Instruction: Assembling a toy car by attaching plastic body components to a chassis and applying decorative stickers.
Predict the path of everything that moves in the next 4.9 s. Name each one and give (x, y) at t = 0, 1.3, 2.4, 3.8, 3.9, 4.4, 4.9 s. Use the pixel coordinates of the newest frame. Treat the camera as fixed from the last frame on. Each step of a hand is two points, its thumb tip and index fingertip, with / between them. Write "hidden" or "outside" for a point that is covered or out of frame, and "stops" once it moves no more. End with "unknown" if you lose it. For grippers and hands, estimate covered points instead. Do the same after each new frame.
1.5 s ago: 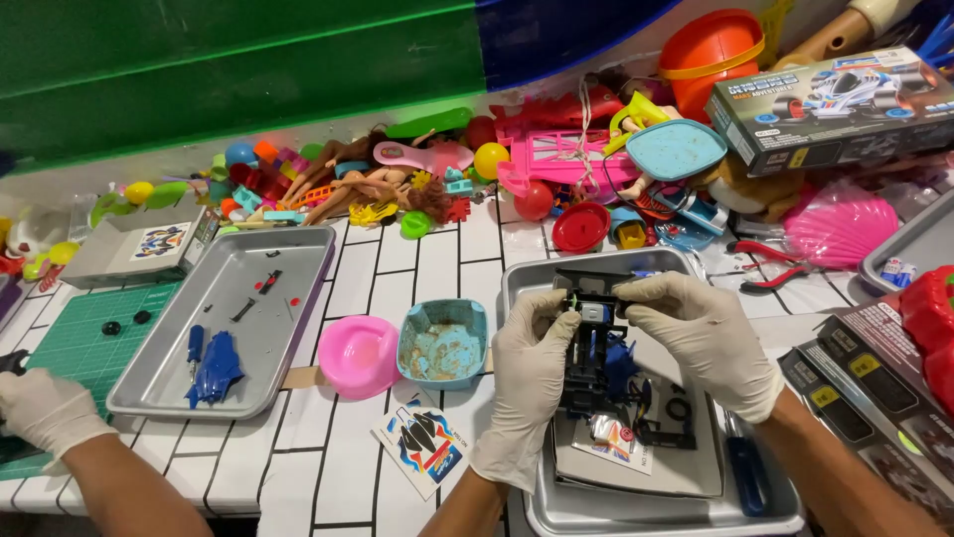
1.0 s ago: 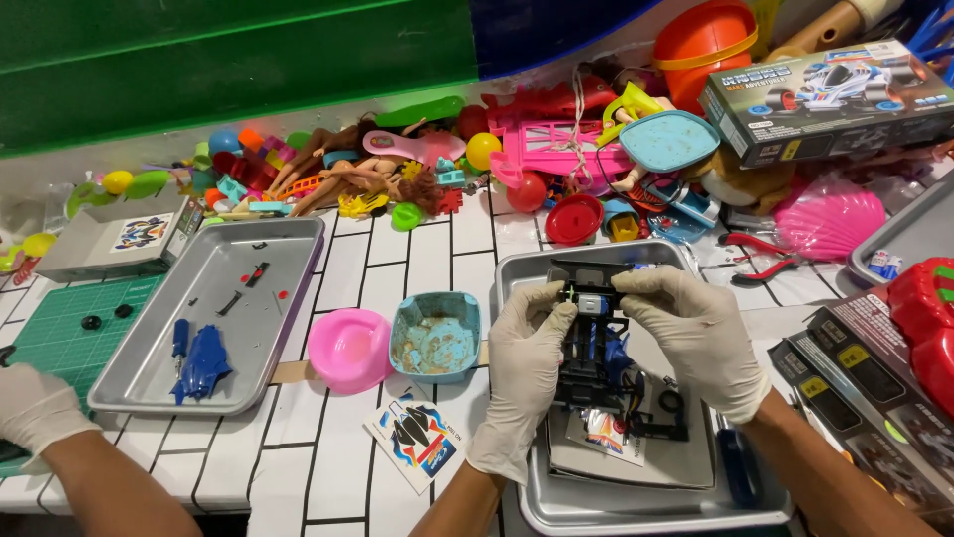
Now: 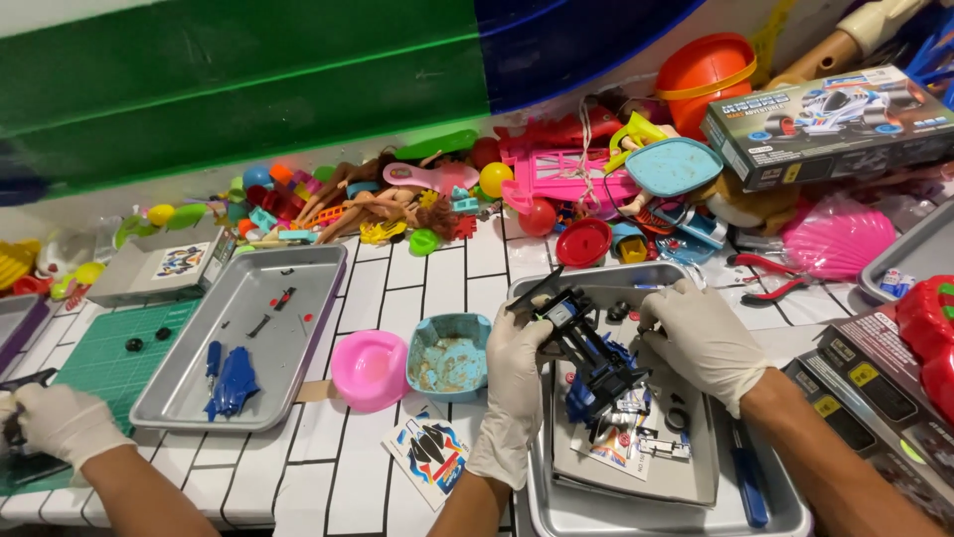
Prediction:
black toy car chassis: (583, 346) (568, 304) (522, 286) (552, 297) (554, 296) (565, 296) (566, 298)
small black wheel: hidden hidden (613, 309) (600, 328) (603, 328) (607, 336) (604, 340)
left hand: (551, 321)/(546, 298) (579, 327)/(569, 301) (541, 305)/(520, 286) (556, 318)/(547, 291) (555, 316)/(548, 290) (565, 322)/(554, 295) (567, 323)/(553, 295)
right hand: (651, 343)/(655, 326) (660, 288)/(648, 276) (635, 316)/(615, 301) (613, 339)/(602, 314) (614, 339)/(604, 317) (616, 349)/(616, 332) (605, 346)/(601, 331)

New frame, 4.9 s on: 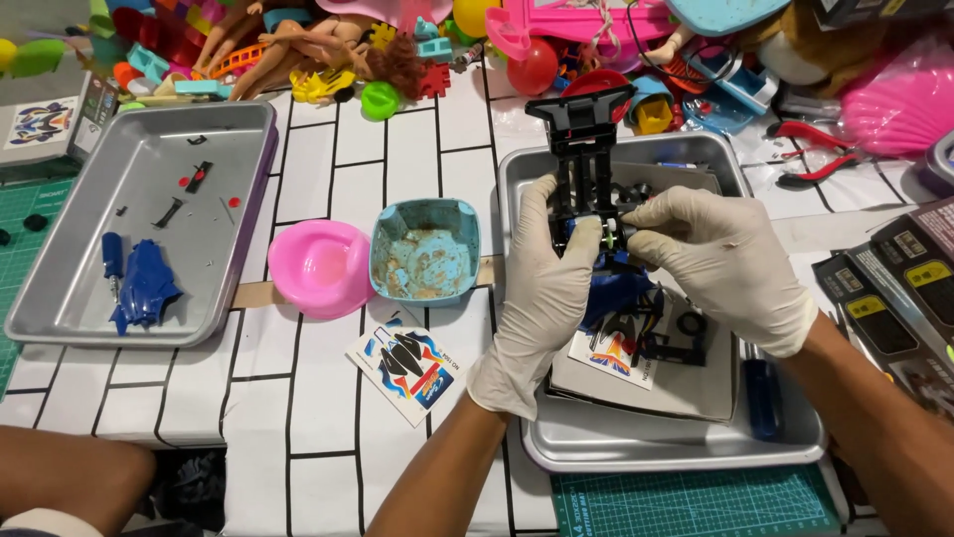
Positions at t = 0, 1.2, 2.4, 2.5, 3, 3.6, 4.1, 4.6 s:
black toy car chassis: (584, 179) (601, 191) (620, 266) (618, 265) (615, 275) (617, 283) (622, 287) (609, 267)
small black wheel: (628, 236) hidden (570, 202) (569, 204) (565, 222) (569, 230) (574, 232) (574, 202)
left hand: (588, 214)/(565, 174) (587, 254)/(597, 278) (599, 208)/(598, 194) (593, 208)/(594, 196) (628, 227)/(603, 203) (634, 224)/(610, 202) (638, 226)/(617, 208) (604, 203)/(577, 190)
right hand: (629, 243)/(625, 224) (689, 186)/(670, 200) (669, 215)/(664, 179) (663, 227)/(658, 184) (661, 235)/(652, 196) (657, 247)/(662, 208) (654, 244)/(654, 213) (654, 222)/(673, 178)

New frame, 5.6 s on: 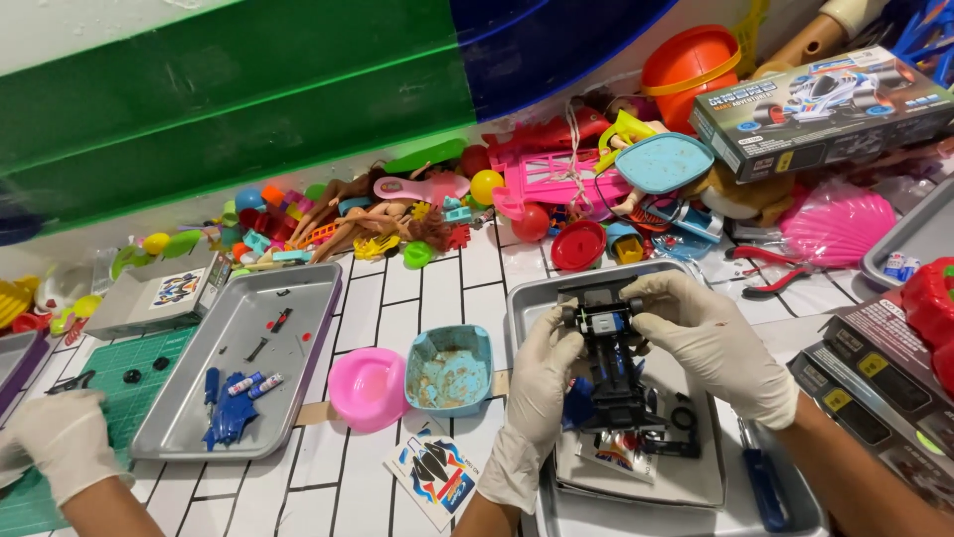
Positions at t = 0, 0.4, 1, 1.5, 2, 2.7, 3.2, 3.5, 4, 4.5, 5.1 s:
black toy car chassis: (608, 362) (608, 355) (604, 355) (596, 351) (596, 355) (572, 314) (612, 357) (620, 346) (554, 324) (532, 316) (540, 316)
blue car body shell: (584, 400) (584, 400) (584, 400) (584, 400) (584, 400) (584, 400) (584, 400) (584, 400) (584, 400) (605, 351) (616, 334)
small black wheel: (569, 315) (566, 314) (566, 313) (560, 308) (561, 317) (524, 318) (549, 335) (564, 345) (589, 363) (573, 344) (582, 349)
left hand: (578, 332)/(582, 300) (590, 338)/(561, 287) (586, 341)/(554, 281) (577, 335)/(554, 287) (572, 338)/(554, 282) (559, 325)/(539, 295) (581, 342)/(594, 322) (584, 335)/(603, 311) (558, 330)/(534, 285) (538, 314)/(513, 281) (539, 323)/(520, 290)
right hand: (635, 320)/(626, 297) (641, 297)/(635, 283) (634, 304)/(629, 262) (633, 313)/(619, 295) (628, 313)/(618, 298) (618, 348)/(601, 317) (650, 312)/(624, 275) (653, 296)/(643, 262) (630, 326)/(631, 308) (638, 349)/(625, 302) (638, 385)/(632, 367)

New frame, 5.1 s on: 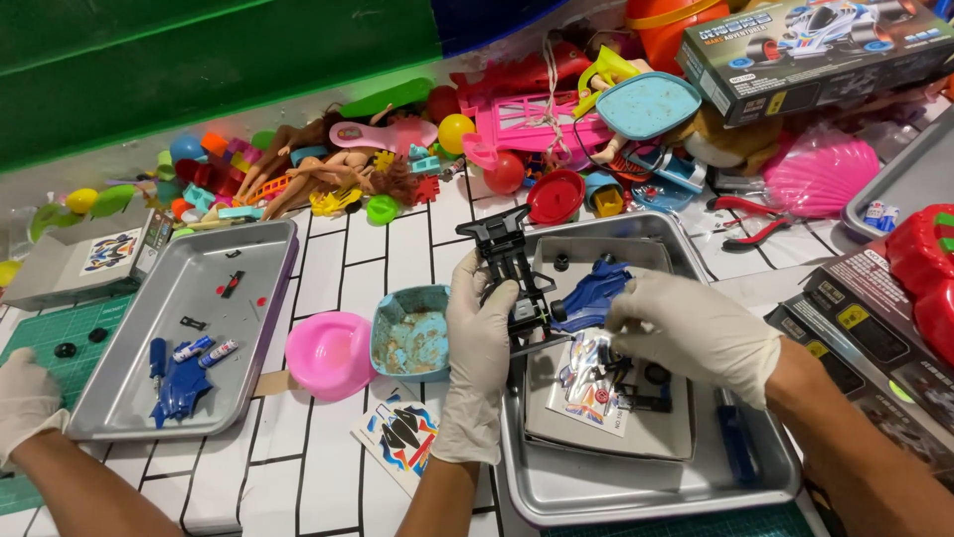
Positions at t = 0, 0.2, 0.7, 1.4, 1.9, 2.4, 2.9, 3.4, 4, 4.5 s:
black toy car chassis: (513, 276) (516, 277) (529, 275) (591, 308) (576, 298) (585, 299) (584, 308) (571, 302) (511, 283) (525, 291)
small black wheel: (558, 310) (561, 313) (566, 312) (615, 353) (600, 343) (608, 345) (611, 352) (602, 347) (560, 306) (568, 324)
left hand: (511, 284)/(490, 248) (518, 289)/(497, 244) (523, 293)/(502, 238) (573, 313)/(571, 268) (554, 304)/(553, 280) (564, 305)/(559, 283) (564, 302)/(558, 274) (552, 297)/(548, 275) (499, 277)/(487, 261) (514, 281)/(504, 270)
right hand: (614, 346)/(608, 328) (596, 364)/(597, 342) (611, 333)/(602, 321) (591, 301)/(587, 282) (608, 286)/(613, 266) (602, 293)/(623, 282) (601, 295)/(626, 294) (611, 277)/(611, 279) (618, 331)/(621, 328) (627, 389)/(626, 388)

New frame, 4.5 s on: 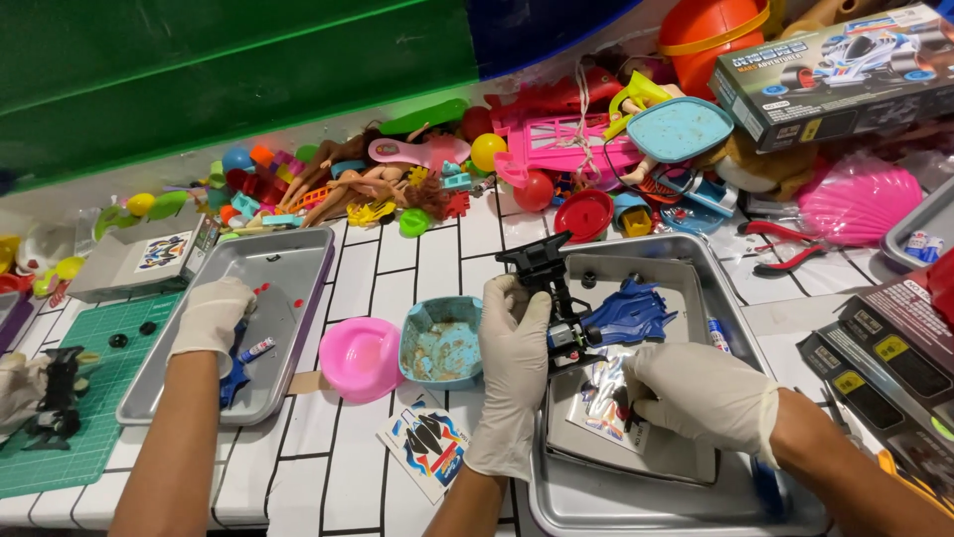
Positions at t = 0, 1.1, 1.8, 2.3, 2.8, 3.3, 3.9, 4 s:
black toy car chassis: (552, 303) (551, 301) (551, 303) (500, 289) (520, 295) (526, 293) (518, 301) (520, 299)
blue car body shell: (628, 313) (628, 313) (611, 310) (617, 285) (615, 321) (618, 327) (633, 286) (635, 283)
small black wheel: (593, 337) (590, 338) (587, 336) (550, 311) (564, 321) (573, 314) (560, 301) (564, 302)
left hand: (542, 293)/(532, 281) (542, 295)/(528, 277) (539, 294)/(526, 274) (486, 289)/(465, 266) (503, 292)/(486, 269) (513, 290)/(488, 270) stops
right hand: (650, 407)/(649, 406) (628, 386)/(633, 376) (649, 336)/(644, 322) (653, 282)/(646, 295) (646, 293)/(626, 290) (626, 354)/(622, 300) (640, 316)/(635, 265) (640, 313)/(637, 261)

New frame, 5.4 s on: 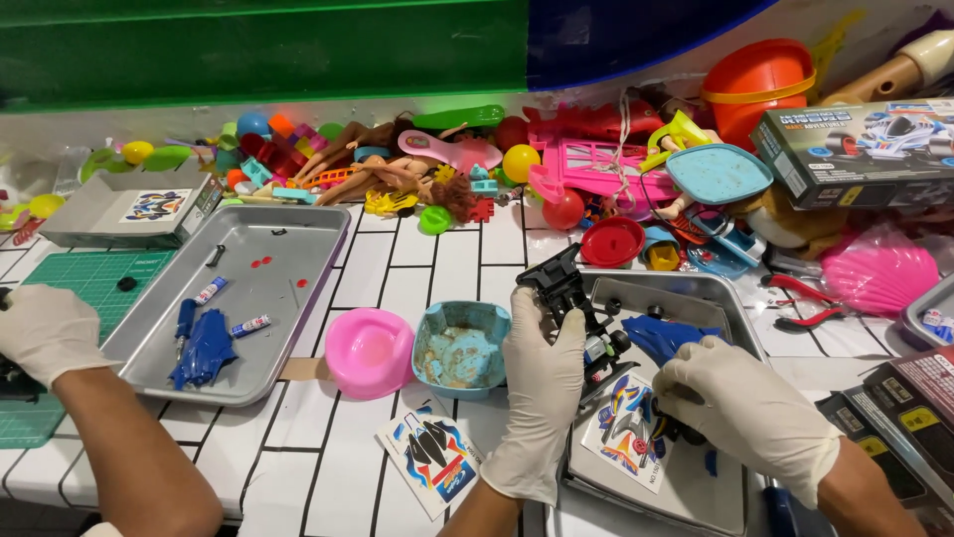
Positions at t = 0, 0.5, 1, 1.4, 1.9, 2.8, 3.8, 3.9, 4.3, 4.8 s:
black toy car chassis: (577, 318) (576, 321) (576, 323) (578, 325) (582, 328) (594, 333) (656, 399) stops
small black wheel: (619, 342) (622, 355) (620, 359) (621, 360) (624, 363) (632, 369) (681, 457) stops
black plastic car part: (669, 425) (669, 425) (675, 420) (677, 414) (663, 415) (659, 407) (650, 356) stops
left hand: (574, 311)/(545, 303) (576, 315)/(564, 299) (580, 318)/(551, 287) (579, 318)/(561, 291) (582, 321)/(566, 291) (592, 324)/(574, 290) (655, 373)/(677, 345) (654, 374)/(672, 344) (653, 368)/(678, 348) (638, 346)/(638, 362)
right hand: (661, 405)/(659, 401) (681, 382)/(681, 385) (701, 405)/(702, 412) (715, 412)/(699, 411) (694, 401)/(683, 408) (665, 386)/(676, 391) (663, 363)/(662, 348) (664, 364)/(660, 349) (669, 361)/(658, 341) (660, 367)/(660, 349)

